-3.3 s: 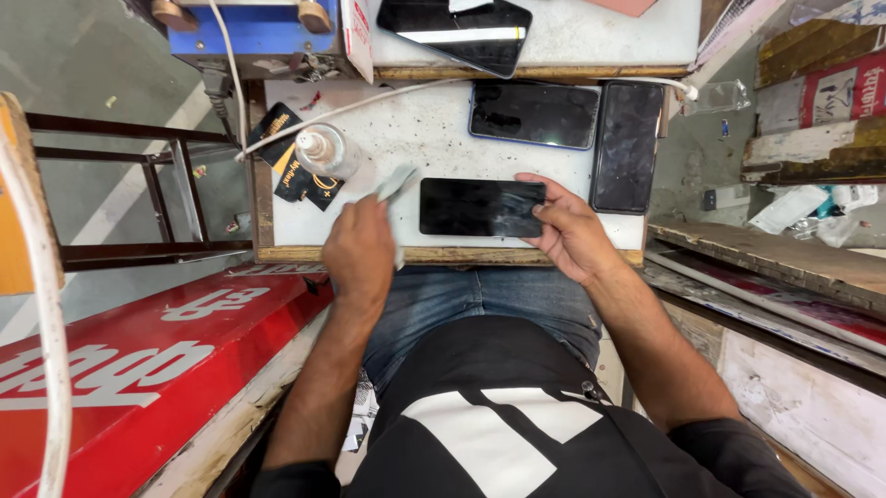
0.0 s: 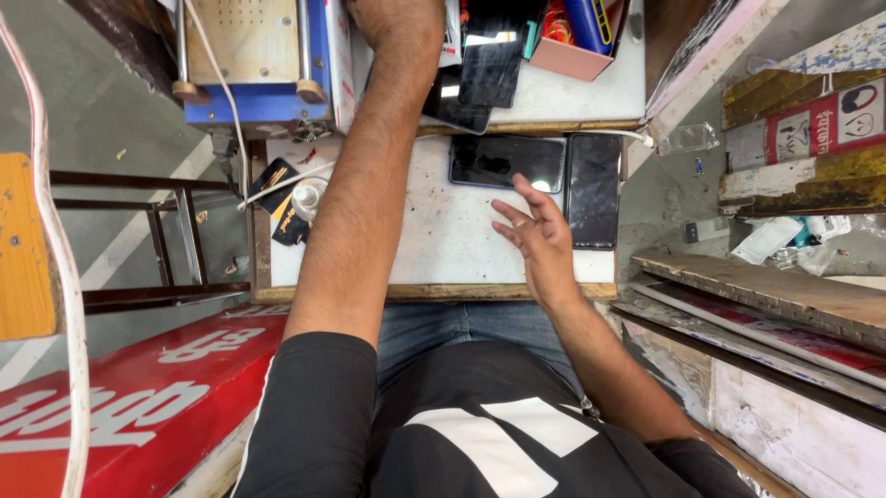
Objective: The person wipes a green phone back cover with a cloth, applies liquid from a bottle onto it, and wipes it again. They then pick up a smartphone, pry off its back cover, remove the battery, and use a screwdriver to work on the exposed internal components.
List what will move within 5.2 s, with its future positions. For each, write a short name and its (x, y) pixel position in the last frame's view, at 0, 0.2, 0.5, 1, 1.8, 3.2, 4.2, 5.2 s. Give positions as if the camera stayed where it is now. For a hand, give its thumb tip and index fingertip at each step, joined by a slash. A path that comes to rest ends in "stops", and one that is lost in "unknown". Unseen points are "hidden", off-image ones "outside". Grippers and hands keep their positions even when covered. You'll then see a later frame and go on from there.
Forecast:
smartphone with silver inner frame: hidden hidden (462, 233) (467, 245) (452, 253) (482, 223) (470, 245) (432, 229)
right hand: (506, 198)/(509, 153) (506, 217)/(498, 187) (534, 214)/(525, 182) (501, 224)/(487, 208) (501, 221)/(468, 222) (501, 264)/(491, 221) (519, 226)/(465, 215) (488, 280)/(472, 246)

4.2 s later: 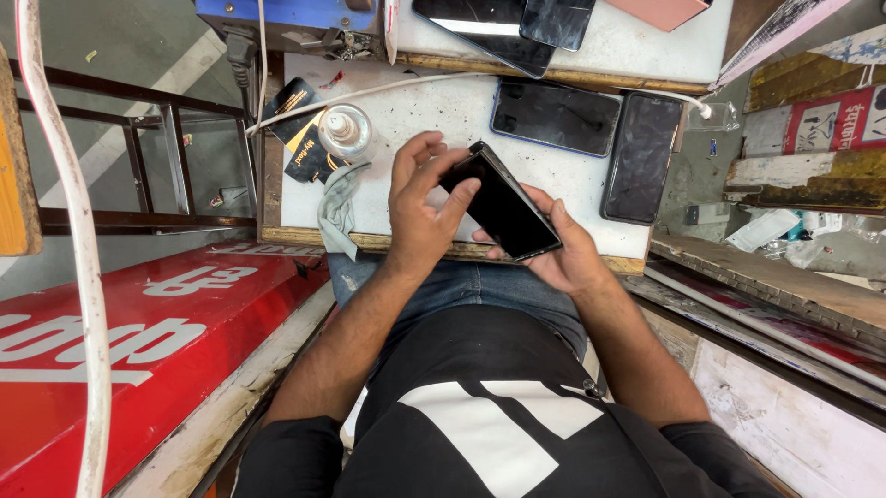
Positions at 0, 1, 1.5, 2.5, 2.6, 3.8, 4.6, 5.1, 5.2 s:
smartphone with silver inner frame: (501, 202) (457, 181) (483, 181) (502, 180) (503, 180) (488, 186) (487, 195) (482, 189) (482, 190)
left hand: (474, 185)/(453, 150) (479, 180)/(407, 117) (506, 208)/(455, 112) (511, 224)/(506, 136) (511, 225)/(509, 138) (467, 187)/(518, 159) (495, 200)/(480, 175) (491, 184)/(445, 134) (488, 190)/(440, 138)
right hand: (561, 188)/(498, 169) (510, 242)/(497, 204) (517, 224)/(510, 190) (541, 176)/(523, 155) (543, 177)/(525, 157) (552, 192)/(540, 179) (550, 226)/(535, 203) (526, 206)/(506, 178) (528, 207)/(508, 179)

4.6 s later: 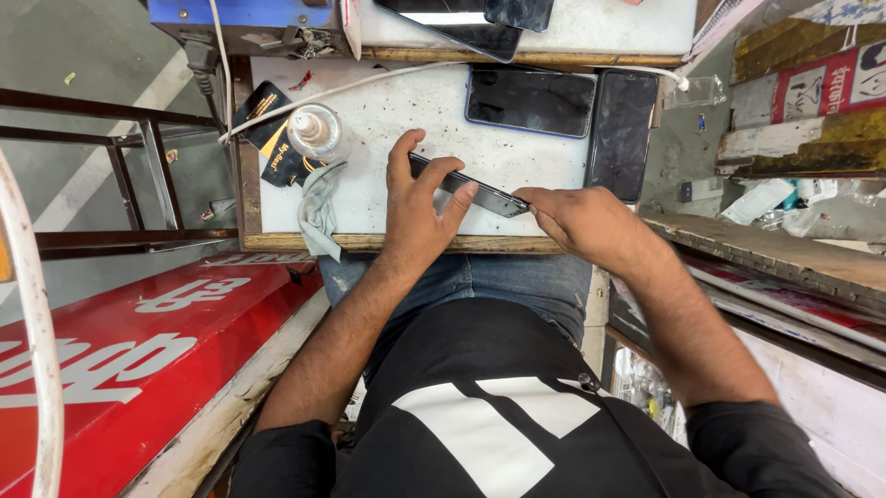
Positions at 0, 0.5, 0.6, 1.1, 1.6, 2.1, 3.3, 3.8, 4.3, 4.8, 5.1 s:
smartphone with silver inner frame: (469, 185) (463, 180) (463, 180) (462, 221) (465, 219) (461, 219) (531, 153) (511, 181) (537, 181) stops
dark phone back cover: (491, 202) (478, 194) (481, 196) (468, 168) (459, 182) (468, 194) (428, 140) stops
black phone battery: hidden hidden hidden hidden hidden (453, 210) (486, 165) (474, 201) (415, 226) (419, 235) (442, 219)
left hand: (478, 189)/(461, 165) (473, 174)/(421, 127) (470, 180)/(417, 132) (455, 229)/(425, 186) (444, 225)/(422, 173) (431, 231)/(437, 189) (509, 224)/(500, 190) (450, 203)/(455, 181) (420, 210)/(454, 217) (422, 217)/(462, 228) (432, 203)/(451, 187)
right hand: (535, 211)/(519, 190) (509, 193)/(487, 167) (510, 194)/(488, 167) (524, 179)/(510, 161) (514, 211)/(500, 186) (509, 229)/(496, 197) (582, 146)/(517, 121) (562, 140)/(490, 138) (590, 136)/(515, 130) (582, 134)/(507, 129) (588, 133)/(505, 125)

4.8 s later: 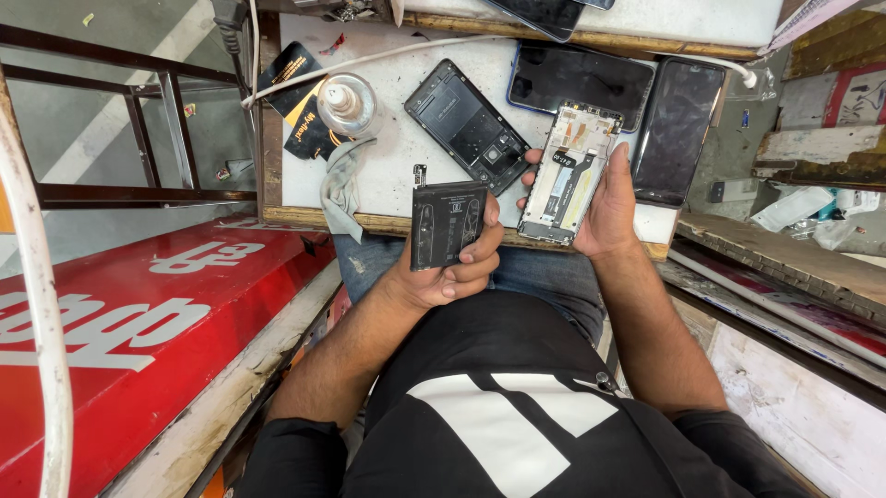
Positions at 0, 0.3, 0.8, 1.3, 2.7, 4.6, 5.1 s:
smartphone with silver inner frame: (569, 174) (568, 174) (568, 172) (568, 171) (536, 169) stops
dark phone back cover: (467, 126) (467, 126) (467, 126) (431, 112) stops
black phone battery: (447, 224) (473, 206) (413, 90) stops
left hand: (451, 205)/(492, 219) (461, 188)/(482, 172) (484, 191)/(468, 155) (426, 183)/(421, 166) (478, 163)/(497, 129) (476, 199)/(483, 181) (477, 199)/(483, 179)
right hand: (632, 128)/(550, 114) (639, 127)/(548, 111) (643, 128)/(548, 108) (638, 126)/(545, 106) outside unknown

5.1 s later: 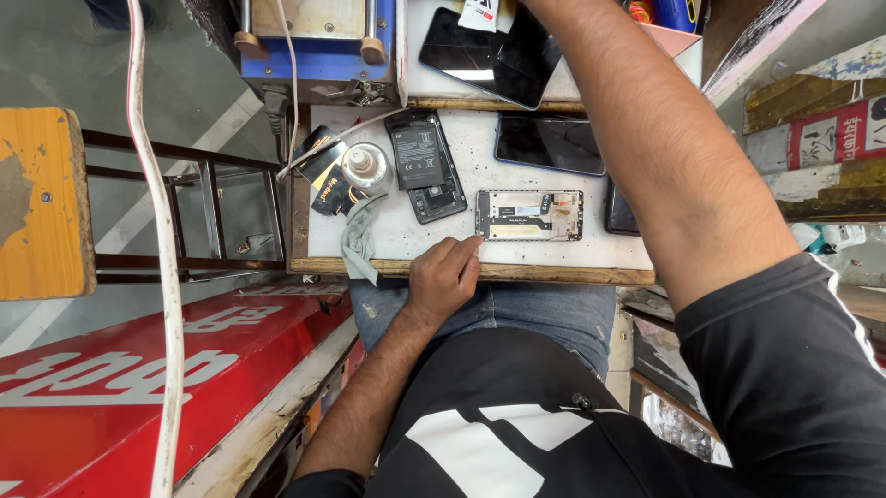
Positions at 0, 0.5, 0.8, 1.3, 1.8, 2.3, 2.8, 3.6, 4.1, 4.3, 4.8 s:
red screwdriver: hidden (535, 73) (466, 263) (445, 225) (450, 223) hidden hidden hidden hidden hidden hidden
left hand: (479, 246)/(483, 227) (473, 242)/(478, 227) (476, 265)/(482, 244) (463, 222)/(431, 195) (472, 218)/(442, 194) (496, 220)/(483, 206) (483, 214)/(488, 190) (470, 226)/(494, 199) (479, 221)/(487, 186) (477, 226)/(496, 197) (483, 228)/(494, 205)

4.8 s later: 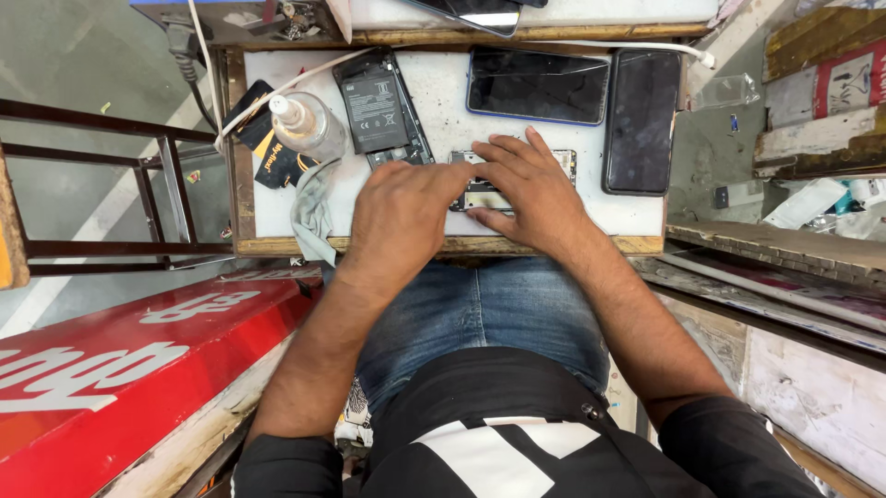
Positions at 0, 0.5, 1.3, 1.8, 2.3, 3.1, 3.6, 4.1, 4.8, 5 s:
red screwdriver: hidden hidden (423, 190) (343, 204) (382, 200) (429, 177) hidden hidden hidden hidden
left hand: (454, 191)/(464, 163) (447, 180)/(456, 159) (442, 190)/(417, 157) (357, 198)/(312, 162) (398, 195)/(348, 164) (445, 175)/(423, 146) (475, 174)/(471, 154) (461, 186)/(476, 167) (453, 183)/(475, 162) (461, 177)/(459, 152)
right hand: (472, 215)/(473, 169) (473, 212)/(469, 169) (467, 199)/(465, 182) (458, 192)/(458, 180) (496, 195)/(475, 177) (506, 200)/(486, 182) (669, 379)/(658, 402) outside (784, 452)/(726, 460) (571, 255)/(552, 272)

